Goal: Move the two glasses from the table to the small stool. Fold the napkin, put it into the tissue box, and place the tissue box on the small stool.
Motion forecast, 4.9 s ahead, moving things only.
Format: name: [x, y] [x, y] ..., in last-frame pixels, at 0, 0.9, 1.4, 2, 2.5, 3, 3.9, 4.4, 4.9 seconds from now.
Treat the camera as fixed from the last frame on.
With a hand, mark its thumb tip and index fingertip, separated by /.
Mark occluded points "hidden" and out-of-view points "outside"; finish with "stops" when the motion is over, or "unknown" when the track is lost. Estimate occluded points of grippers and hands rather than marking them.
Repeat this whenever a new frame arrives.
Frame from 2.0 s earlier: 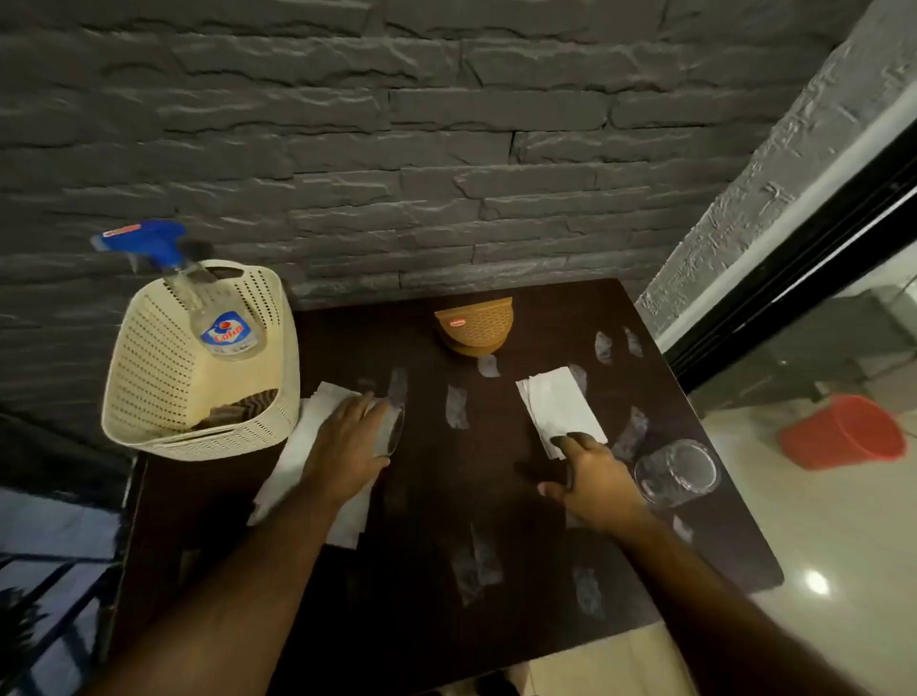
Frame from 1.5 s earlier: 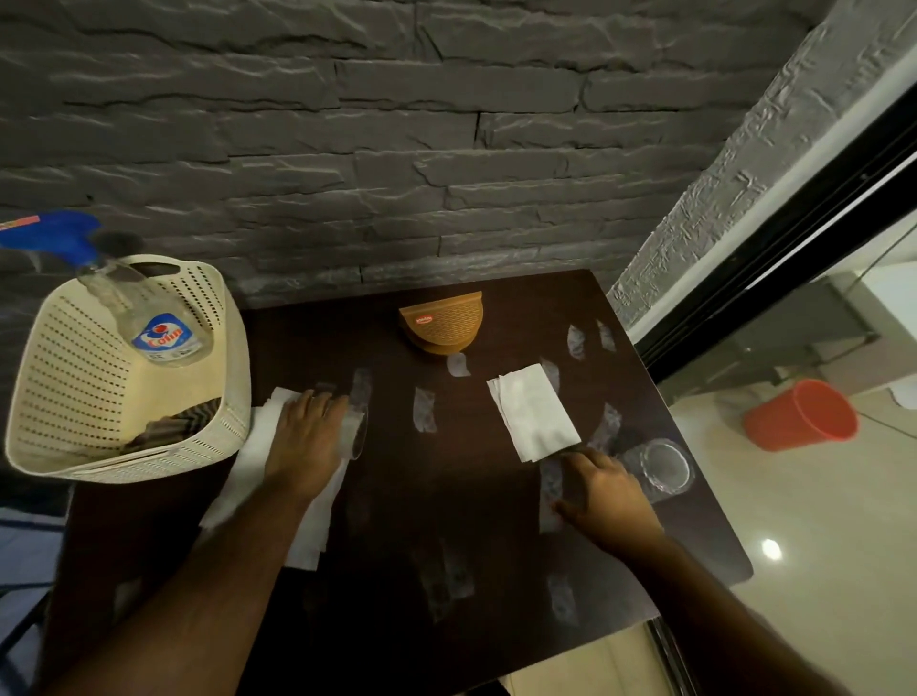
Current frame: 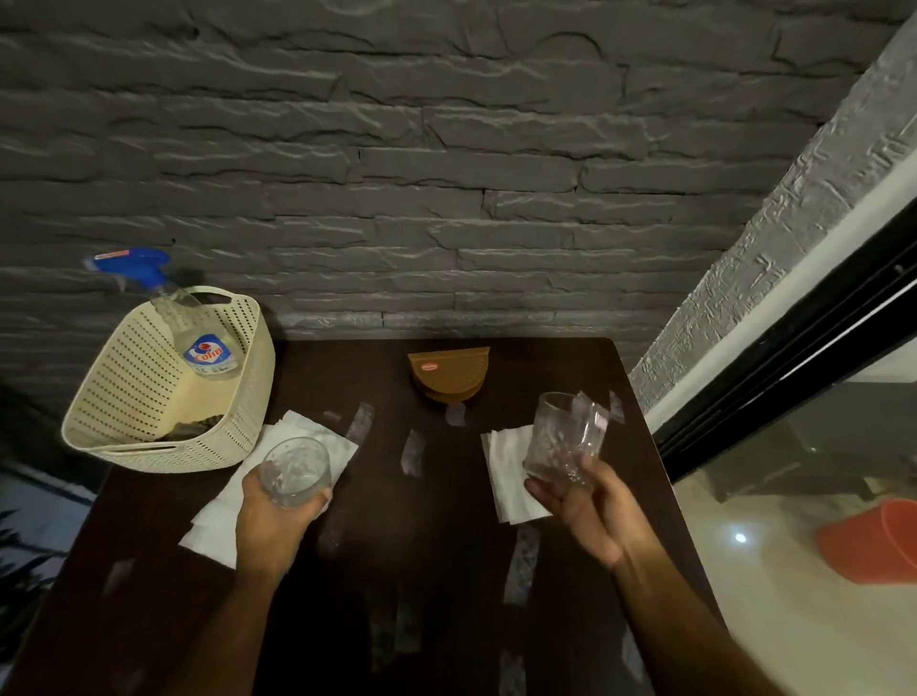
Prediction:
clear drinking glass: [295, 474] [218, 550] outside outside outside outside outside hidden hidden
clear drinking glass: [563, 441] [376, 481] [78, 691] outside outside outside outside hidden hidden
large white paper napkins: [251, 495] [251, 495] [251, 495] [251, 495] [251, 495] [251, 495] [251, 495] [265, 496] [285, 494]
left hand: [329, 489]/[268, 467] [263, 575]/[185, 551] outside outside outside outside [175, 678]/[161, 665] [213, 538]/[201, 536] [235, 513]/[212, 505]
right hand: [577, 458]/[550, 442] [356, 524]/[392, 456] outside/[104, 647] outside outside outside [328, 593]/[331, 561] [317, 567]/[324, 542] [313, 528]/[330, 520]

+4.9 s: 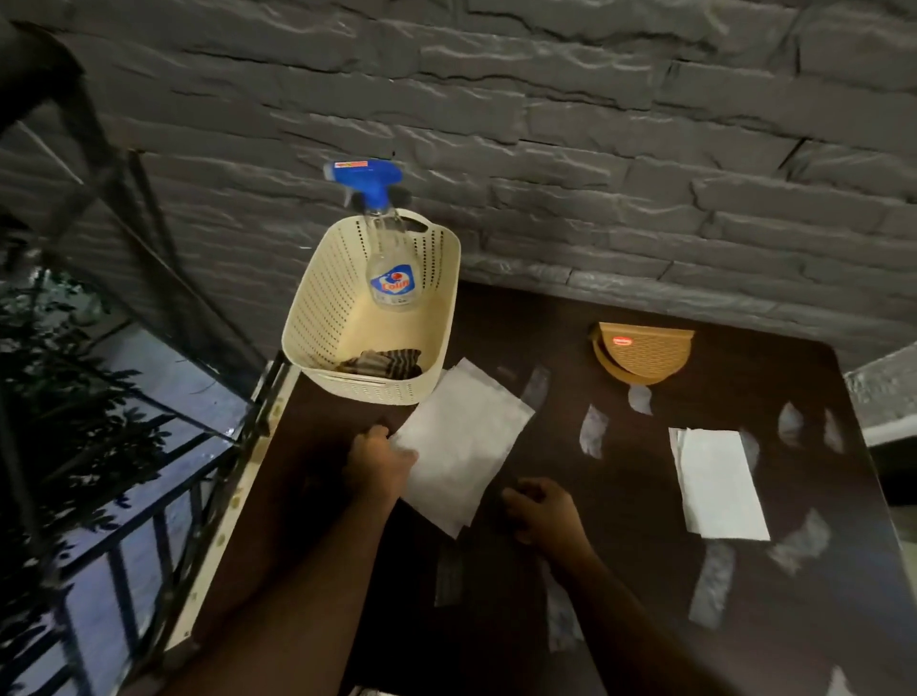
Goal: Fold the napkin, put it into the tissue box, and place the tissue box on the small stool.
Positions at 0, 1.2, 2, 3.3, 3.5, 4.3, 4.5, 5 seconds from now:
large white paper napkins: [458, 445] [531, 506] [531, 477] [528, 467] [531, 470] [504, 473] [502, 471] [513, 469]
small folded white napkins: [718, 484] [718, 484] [718, 484] [689, 464] [685, 482] [558, 474] stops
left hand: [414, 454]/[389, 440] [491, 475]/[481, 475] [503, 466]/[462, 439] [485, 467]/[463, 443] [485, 468]/[464, 445] [478, 470]/[476, 451] [478, 466]/[475, 447] [482, 467]/[475, 443]
right hand: [504, 494]/[514, 487] [644, 523]/[650, 520] [594, 485]/[618, 445] [693, 480]/[712, 447] [689, 463]/[694, 455] [580, 461]/[585, 435] [580, 463]/[587, 438] [575, 466]/[599, 430]

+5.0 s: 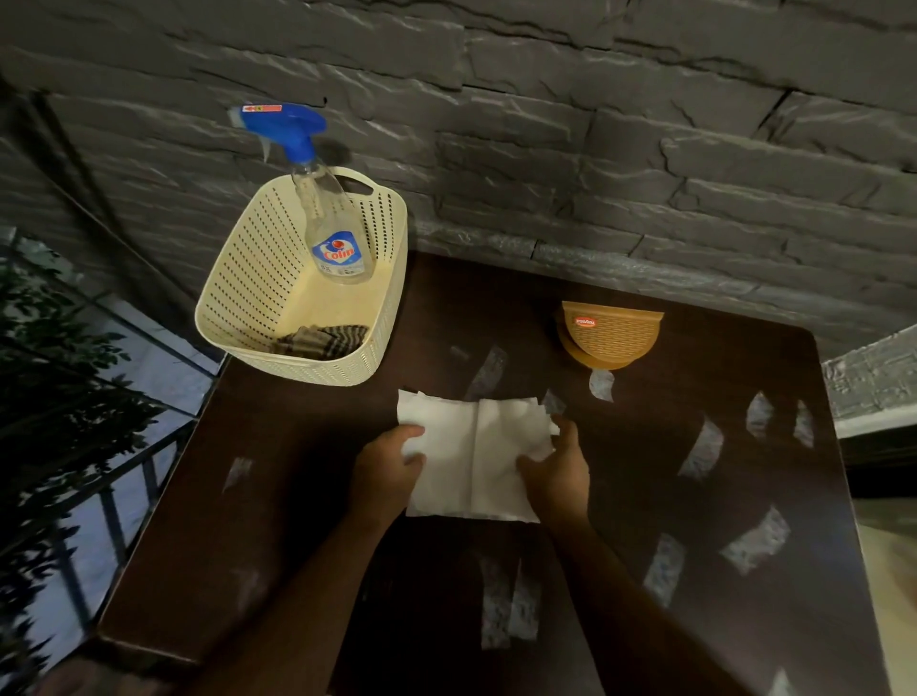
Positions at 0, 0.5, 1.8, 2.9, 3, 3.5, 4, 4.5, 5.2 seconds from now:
large white paper napkins: [458, 456] [458, 455] [507, 439] [513, 459] [514, 459] [535, 469] [535, 469] [535, 469] [529, 464]
orange-brown tissue holder: [610, 334] [610, 334] [610, 334] [610, 334] [610, 334] [610, 334] [603, 330] [623, 396] [634, 419]
left hand: [423, 455]/[418, 429] [420, 454]/[417, 423] [548, 469]/[553, 415] [501, 512]/[512, 415] [503, 512]/[512, 414] [533, 470]/[535, 417] [564, 399]/[568, 360] [608, 370]/[619, 347] [530, 415]/[528, 380]
right hand: [521, 456]/[551, 418] [532, 476]/[527, 420] [556, 462]/[549, 437] [518, 504]/[526, 424] [517, 505]/[526, 424] [575, 408]/[571, 376] [616, 384]/[615, 330] [650, 374]/[636, 366] [677, 428]/[677, 414]

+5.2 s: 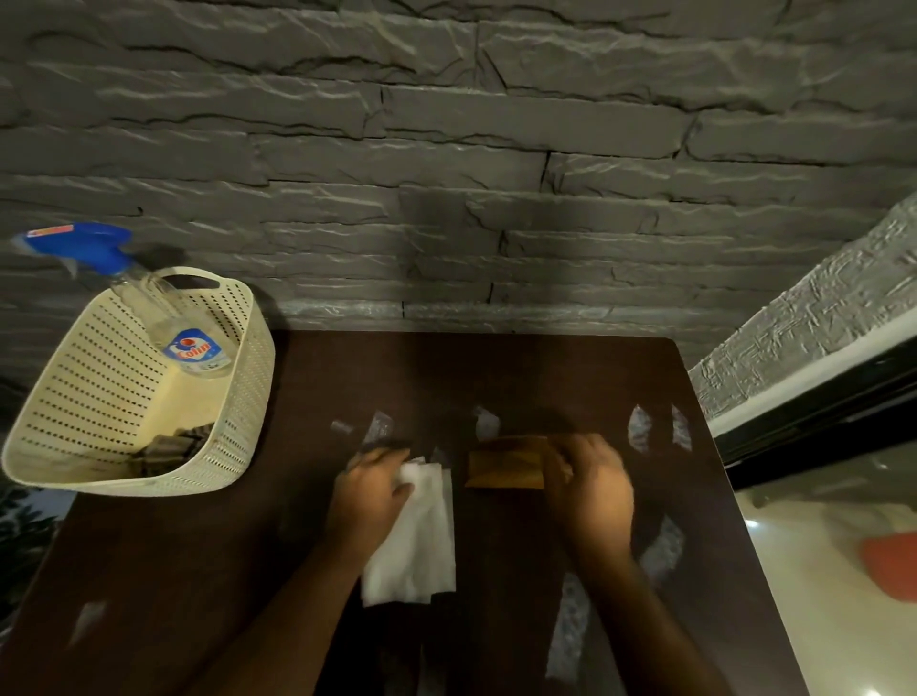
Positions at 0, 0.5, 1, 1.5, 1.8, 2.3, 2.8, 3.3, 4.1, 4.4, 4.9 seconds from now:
large white paper napkins: [413, 534] [407, 555] [399, 585] [423, 564] [492, 468] [524, 441] [530, 443] [550, 455] [528, 456] [530, 457] [524, 454]
orange-brown tissue holder: [512, 462] [520, 469] [520, 469] [520, 469] [520, 469] [520, 469] [520, 469] [532, 480] [513, 479] [524, 482] [511, 478]
left hand: [412, 480]/[407, 443] [398, 524]/[381, 477] [405, 576]/[406, 538] [422, 548]/[421, 515] [477, 475]/[474, 457] [493, 459]/[490, 457] [484, 474]/[470, 448] [523, 452]/[525, 402] [488, 419]/[484, 415] [505, 463]/[510, 436] [464, 446]/[465, 422]
right hand: [539, 467]/[539, 452] [431, 573]/[453, 530] [406, 620]/[432, 533] [447, 593]/[449, 564] [545, 467]/[537, 447] [566, 441]/[551, 431] [568, 455]/[557, 431] [558, 443]/[549, 440] [578, 440]/[566, 438] [546, 474]/[545, 454] [574, 458]/[571, 443]

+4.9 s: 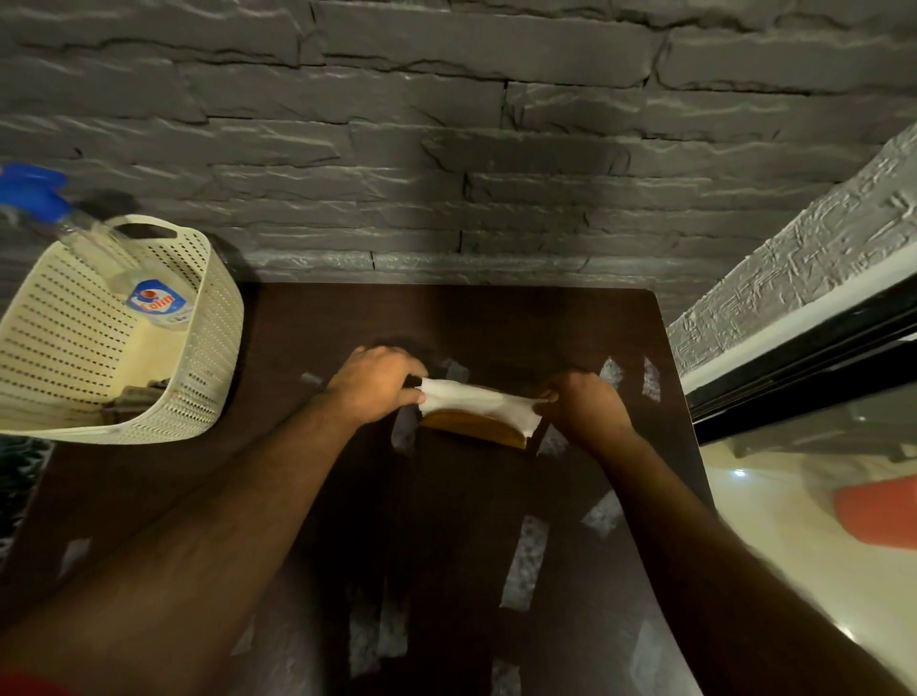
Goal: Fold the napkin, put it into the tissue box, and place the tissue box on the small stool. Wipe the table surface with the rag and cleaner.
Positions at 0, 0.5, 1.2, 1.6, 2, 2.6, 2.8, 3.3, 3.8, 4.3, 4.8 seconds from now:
large white paper napkins: [479, 403] [486, 403] [118, 571] outside outside outside outside outside hidden hidden hidden
orange-brown tissue holder: [473, 428] [487, 429] [206, 544] outside outside outside outside outside hidden hidden hidden
cream plastic basket: [115, 336] [115, 336] [115, 336] [115, 336] [115, 336] [115, 336] [115, 336] [115, 336] [115, 336] [112, 353] [147, 344]
left hand: [427, 397]/[430, 374] [460, 424]/[471, 374] [186, 557]/[169, 501] outside outside outside outside outside [99, 648]/[71, 586] outside [1, 375]/[5, 370]
right hand: [536, 408]/[535, 394] [499, 428]/[501, 389] [251, 508]/[230, 462] outside outside outside outside outside [215, 586]/[225, 542] [188, 449]/[215, 415] [151, 377]/[180, 340]

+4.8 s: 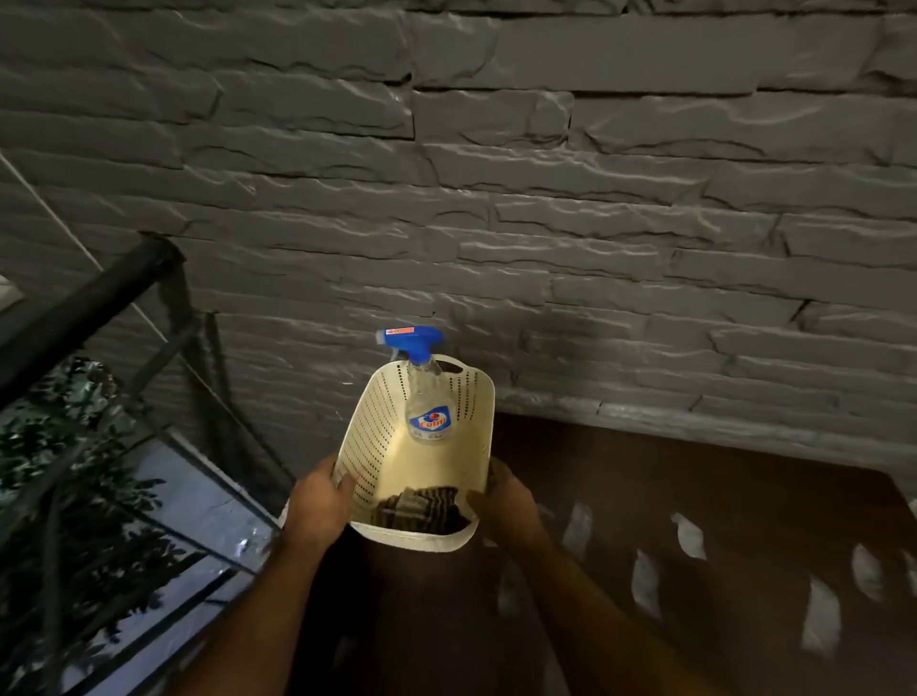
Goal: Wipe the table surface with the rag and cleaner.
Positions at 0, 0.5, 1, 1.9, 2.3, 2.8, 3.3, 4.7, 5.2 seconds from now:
cream plastic basket: [418, 456] [435, 463] [602, 514] outside outside outside stops
spray bottle with blue trigger: [426, 396] [437, 400] [597, 437] outside outside outside outside outside [874, 622]
dark striped rag: [421, 511] [439, 520] [623, 595] outside outside outside outside outside [719, 577]
left hand: [354, 473]/[347, 467] [358, 496]/[365, 482] [523, 548]/[526, 520] outside outside outside outside outside [612, 617]/[595, 607]
right hand: [467, 495]/[479, 463] [509, 508]/[495, 473] [705, 580]/[688, 542] outside outside outside outside outside outside

